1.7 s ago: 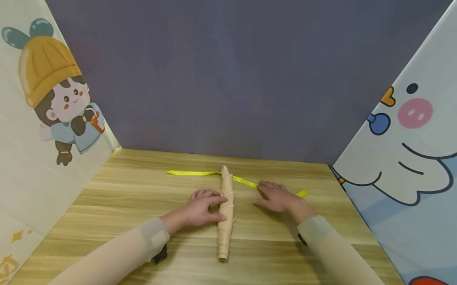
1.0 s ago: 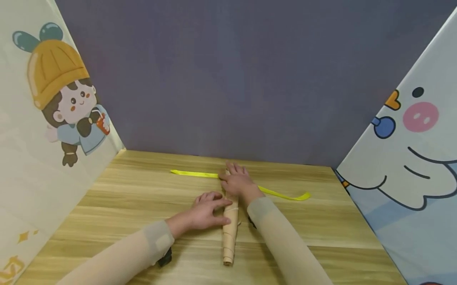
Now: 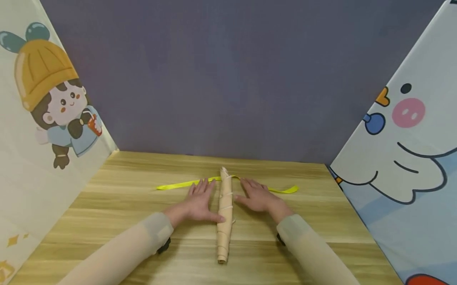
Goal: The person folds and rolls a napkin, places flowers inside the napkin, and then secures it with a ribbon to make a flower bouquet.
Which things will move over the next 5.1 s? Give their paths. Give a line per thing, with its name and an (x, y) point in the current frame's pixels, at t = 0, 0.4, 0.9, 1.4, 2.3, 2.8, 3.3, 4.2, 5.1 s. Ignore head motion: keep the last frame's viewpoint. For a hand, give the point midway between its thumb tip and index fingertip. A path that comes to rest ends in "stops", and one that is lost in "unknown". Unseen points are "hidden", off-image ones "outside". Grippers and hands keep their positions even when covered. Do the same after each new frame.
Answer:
yellow satin ribbon: (219, 178) (219, 180) (219, 183) (219, 183) (220, 184) (220, 184) (220, 187) (218, 189) (219, 193)
right hand: (240, 188) (239, 191) (239, 195) (236, 197) (231, 201) (231, 202) (230, 201) (231, 202) (232, 213)

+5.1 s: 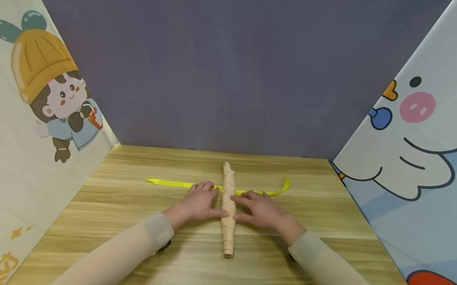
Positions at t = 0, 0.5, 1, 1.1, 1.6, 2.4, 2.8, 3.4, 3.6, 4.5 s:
yellow satin ribbon: (221, 188) (221, 192) (221, 196) (221, 196) (221, 196) (220, 196) (219, 197) (221, 199) (221, 205) (221, 199)
left hand: (225, 202) (225, 205) (227, 208) (227, 208) (226, 207) (227, 206) (227, 206) (227, 207) (227, 208) (223, 213)

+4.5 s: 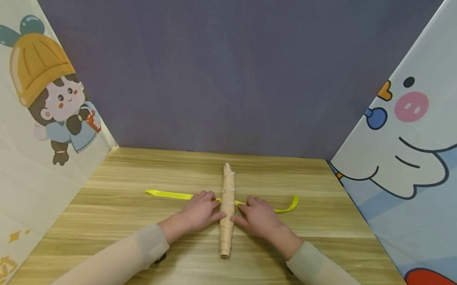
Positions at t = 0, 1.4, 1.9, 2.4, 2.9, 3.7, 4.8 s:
yellow satin ribbon: (220, 200) (219, 209) (220, 209) (219, 210) (220, 210) (227, 210) (229, 210)
left hand: (222, 214) (222, 219) (221, 220) (219, 226) (206, 221) (190, 219) (178, 204)
right hand: (238, 214) (243, 222) (244, 222) (248, 224) (265, 227) (286, 229) (297, 221)

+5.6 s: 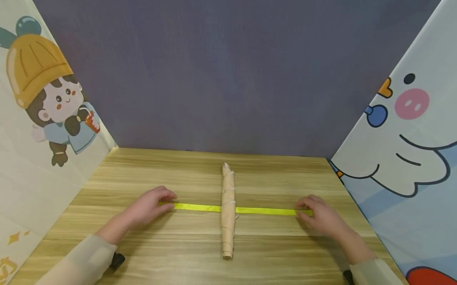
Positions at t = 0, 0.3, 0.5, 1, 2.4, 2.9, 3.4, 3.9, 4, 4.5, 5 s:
yellow satin ribbon: (228, 210) (229, 210) (229, 210) (229, 209) (228, 209) (228, 209) (228, 209) (229, 209) (229, 209) (236, 206) (226, 196)
left hand: (175, 204) (180, 206) (180, 209) (183, 209) (186, 207) (191, 199) (195, 196) (203, 196) (205, 196) (216, 189) (224, 183)
right hand: (299, 213) (294, 212) (291, 213) (288, 213) (286, 211) (283, 204) (282, 198) (274, 194) (271, 193) (255, 188) (245, 183)

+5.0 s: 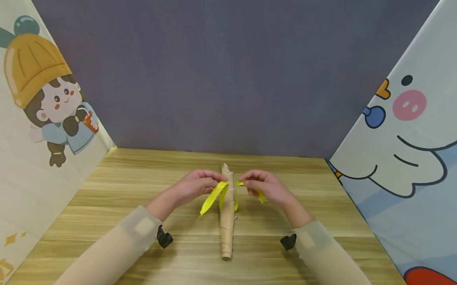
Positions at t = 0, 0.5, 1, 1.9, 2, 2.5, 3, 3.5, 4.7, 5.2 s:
yellow satin ribbon: (225, 196) (223, 196) (225, 195) (227, 194) (227, 194) (233, 188) (233, 182) (231, 183) stops
left hand: (223, 183) (226, 188) (229, 188) (229, 186) (229, 184) (232, 180) (232, 181) (229, 184) (232, 186) (233, 186)
right hand: (244, 183) (245, 184) (249, 186) (246, 184) (245, 183) (244, 177) (237, 174) (231, 172) (237, 167) (244, 180)

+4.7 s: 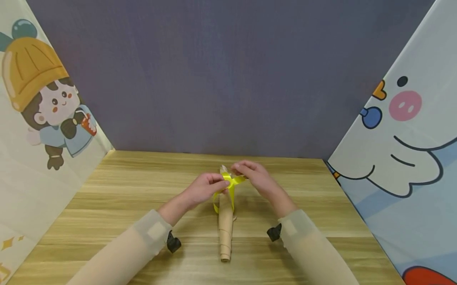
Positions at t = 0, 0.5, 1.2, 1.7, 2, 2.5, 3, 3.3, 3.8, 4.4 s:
right hand: (235, 169) (243, 181) (249, 174) (250, 177) (244, 188) (236, 197) (241, 193) (245, 188) (241, 189) (237, 189)

